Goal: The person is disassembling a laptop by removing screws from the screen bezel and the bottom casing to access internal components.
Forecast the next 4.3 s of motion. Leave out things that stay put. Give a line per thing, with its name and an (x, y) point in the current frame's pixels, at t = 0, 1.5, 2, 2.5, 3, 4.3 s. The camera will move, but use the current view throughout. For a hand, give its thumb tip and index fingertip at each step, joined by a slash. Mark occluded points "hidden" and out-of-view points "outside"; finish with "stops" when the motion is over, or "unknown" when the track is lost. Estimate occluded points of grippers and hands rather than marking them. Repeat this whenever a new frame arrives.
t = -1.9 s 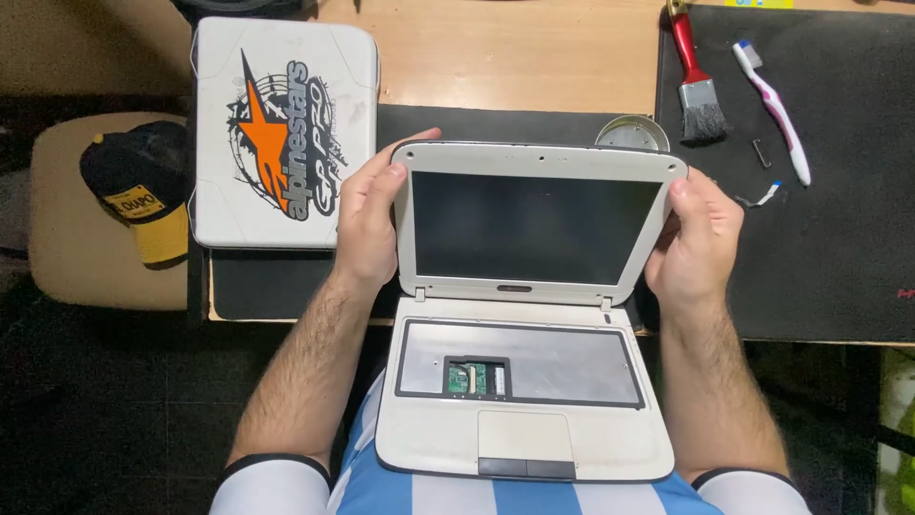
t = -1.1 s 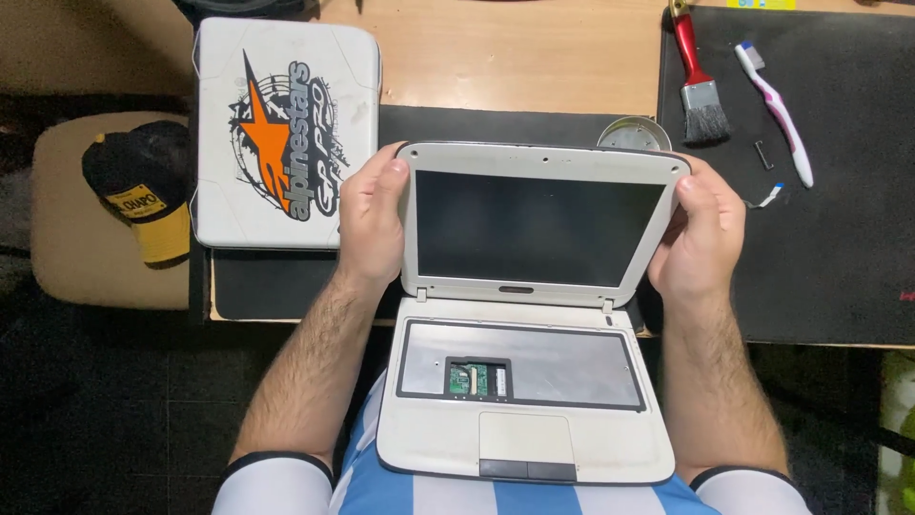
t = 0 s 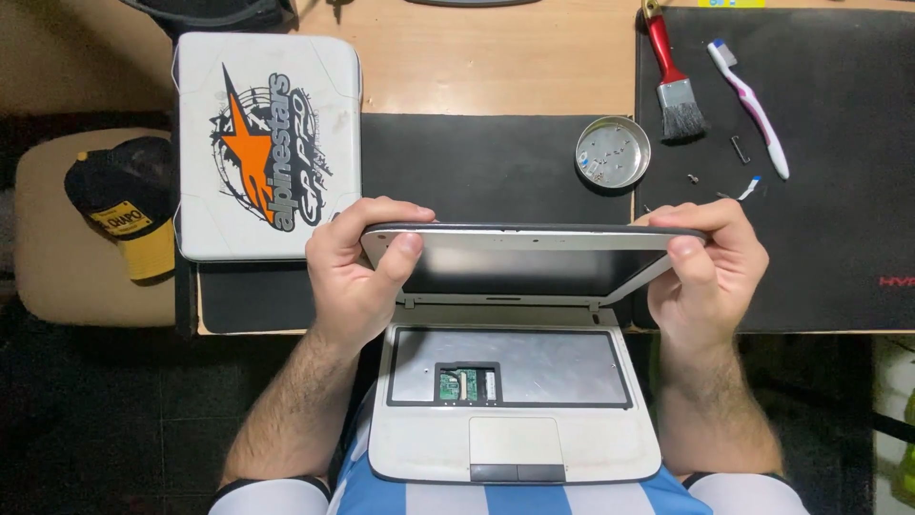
white laptop: (512, 322) (500, 323) (511, 318) (509, 316) (502, 327) (501, 340)
left hand: (413, 232)/(424, 221) (388, 213)/(409, 195) (391, 264)/(389, 282) (394, 280)/(401, 250) (380, 281)/(378, 247) (399, 301)/(393, 249)
right hand: (675, 235)/(664, 224) (666, 221)/(671, 187) (694, 235)/(663, 216) (618, 278)/(617, 251) (606, 282)/(642, 225) (571, 332)/(601, 246)

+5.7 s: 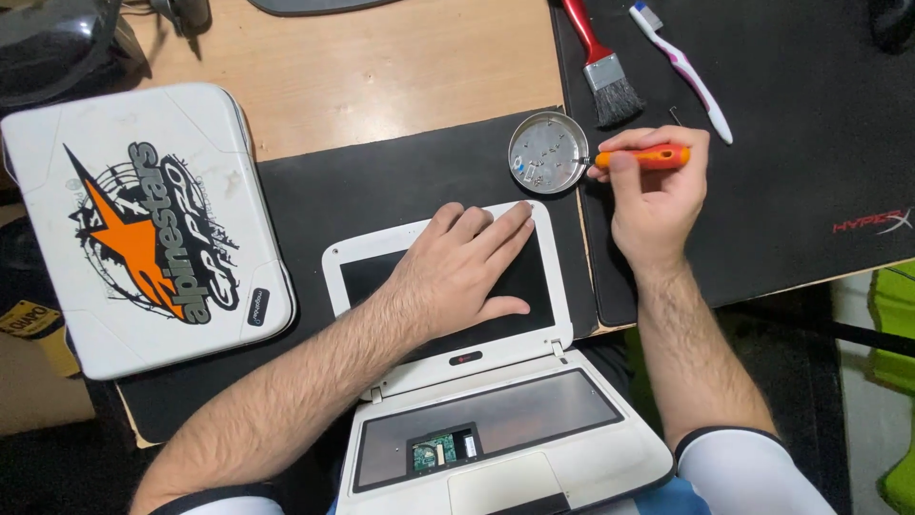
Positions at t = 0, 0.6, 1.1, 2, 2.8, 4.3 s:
orange-handled screwdriver: (638, 159) (612, 163) (631, 168) (601, 186) (598, 187) (547, 208)
left hand: (535, 314)/(523, 227) (538, 282)/(524, 213) (532, 250)/(517, 196) (522, 253)/(516, 221) (521, 254)/(514, 223) (530, 270)/(521, 224)
right hand: (615, 146)/(640, 141) (585, 156)/(616, 145) (612, 161)/(649, 139) (586, 180)/(617, 160) (586, 181)/(617, 161) (558, 203)/(566, 196)

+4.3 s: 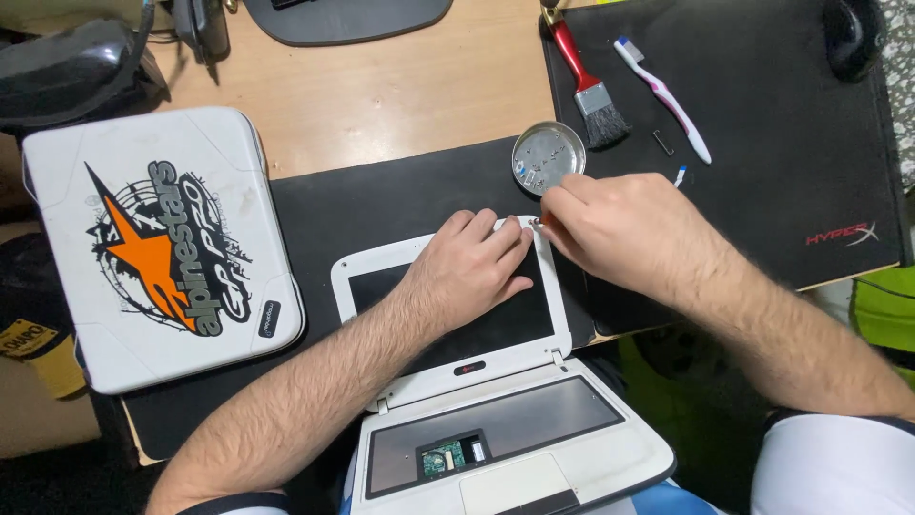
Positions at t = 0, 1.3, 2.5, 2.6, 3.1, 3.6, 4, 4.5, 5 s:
right hand: (557, 218)/(564, 212) (565, 220)/(551, 207) (561, 218)/(549, 202) (557, 215)/(556, 203) (561, 216)/(555, 206) (559, 229)/(550, 206) (560, 219)/(553, 205) (553, 222)/(558, 210) (554, 219)/(552, 214)

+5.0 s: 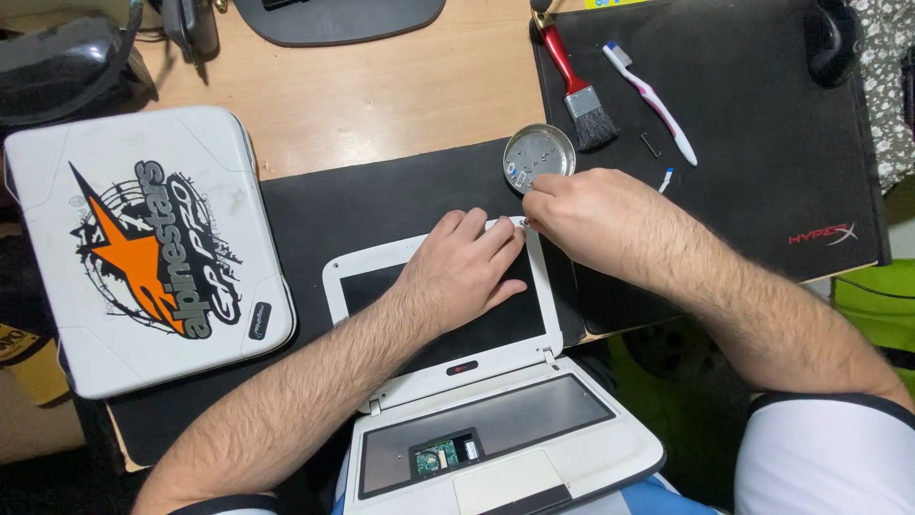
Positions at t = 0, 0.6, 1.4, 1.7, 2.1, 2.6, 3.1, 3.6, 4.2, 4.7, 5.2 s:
white laptop: (466, 381) (465, 379) (465, 380) (466, 380) (470, 380) (453, 392) (447, 396) (452, 393) stops
orange-handled screwdriver: hidden (614, 173) (591, 175) (597, 174) (613, 170) (488, 274) (398, 349) stops
left hand: (527, 285)/(515, 238) (534, 288)/(520, 228) (530, 286)/(516, 231) (530, 285)/(517, 230) (502, 265)/(507, 224) (321, 367)/(319, 365) (356, 417)/(361, 410) (360, 418)/(377, 405) (360, 417)/(377, 405) (371, 420)/(379, 402) (372, 422)/(373, 404)
right hand: (546, 220)/(543, 215) (589, 169)/(602, 159) (569, 174)/(589, 163) (572, 173)/(594, 161) (593, 166)/(615, 158) (475, 283)/(495, 261) (393, 361)/(394, 339) (400, 363)/(389, 341) (397, 364)/(388, 343) (398, 358)/(390, 335) (400, 364)/(391, 345)

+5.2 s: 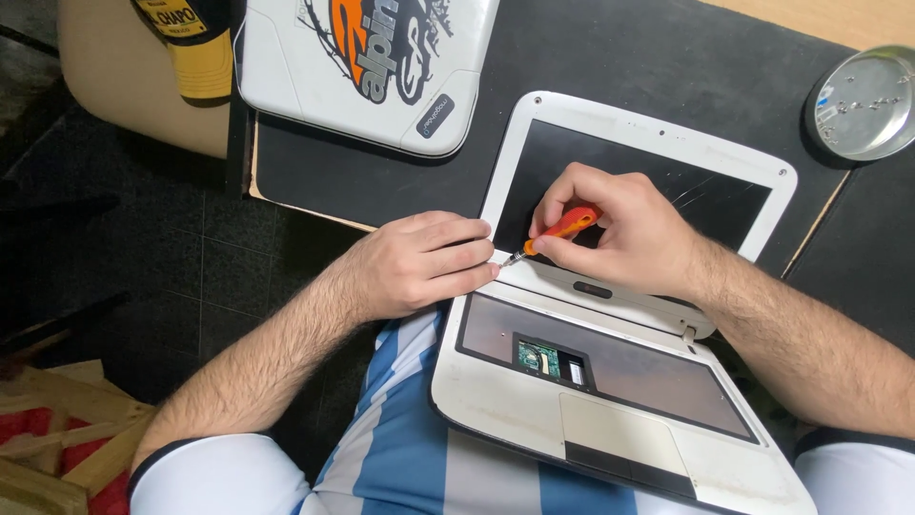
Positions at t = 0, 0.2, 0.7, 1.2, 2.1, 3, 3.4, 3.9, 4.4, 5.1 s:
orange-handled screwdriver: (552, 235) (549, 245) (494, 271) (486, 271) (480, 273) (489, 272) stops
left hand: (483, 285)/(490, 269) (483, 285)/(488, 272) (477, 268)/(469, 267) (462, 259)/(464, 266) (489, 256)/(488, 200) stops
right hand: (541, 247)/(546, 222) (534, 253)/(540, 244) (534, 275)/(543, 305) (505, 284)/(525, 305) (508, 285)/(526, 308) (530, 279)/(533, 295) (539, 283)/(532, 298) (496, 281)/(533, 304) (524, 284)/(533, 311) (525, 276)/(534, 308)

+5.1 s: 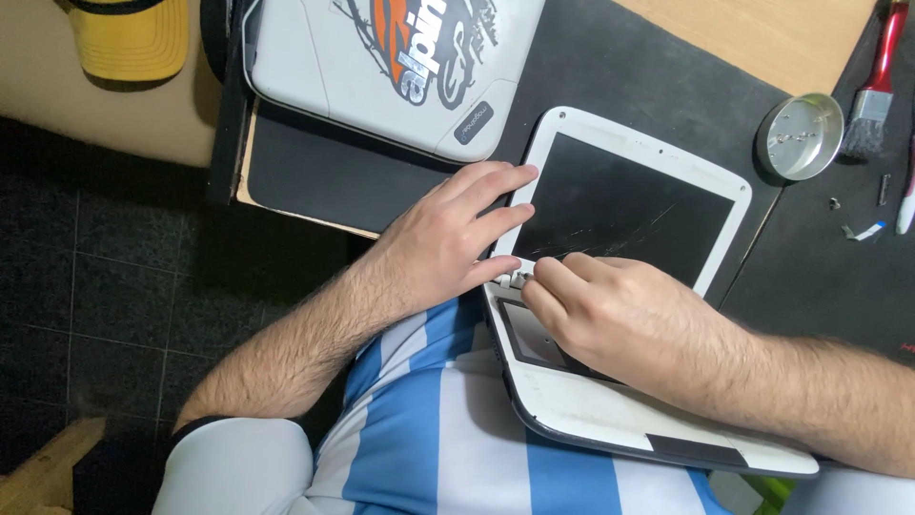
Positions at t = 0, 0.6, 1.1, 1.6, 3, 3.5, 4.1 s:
white laptop: (610, 305) (619, 315) (628, 314) (637, 314) (644, 315) (645, 310) (638, 314)
orange-handled screwdriver: (525, 279) (620, 273) outside (882, 158) (676, 83) (653, 81) (649, 81)
left hand: (515, 259)/(528, 210) (526, 221)/(533, 207) (552, 200)/(566, 185) (571, 171)/(579, 168) (575, 162)/(578, 146) (570, 159)/(579, 146) (565, 173)/(576, 146)
right hand: (561, 282)/(572, 312) (616, 286)/(612, 273) outside (854, 145)/(899, 144) (652, 90)/(688, 59) (634, 85)/(673, 49) (632, 83)/(670, 49)

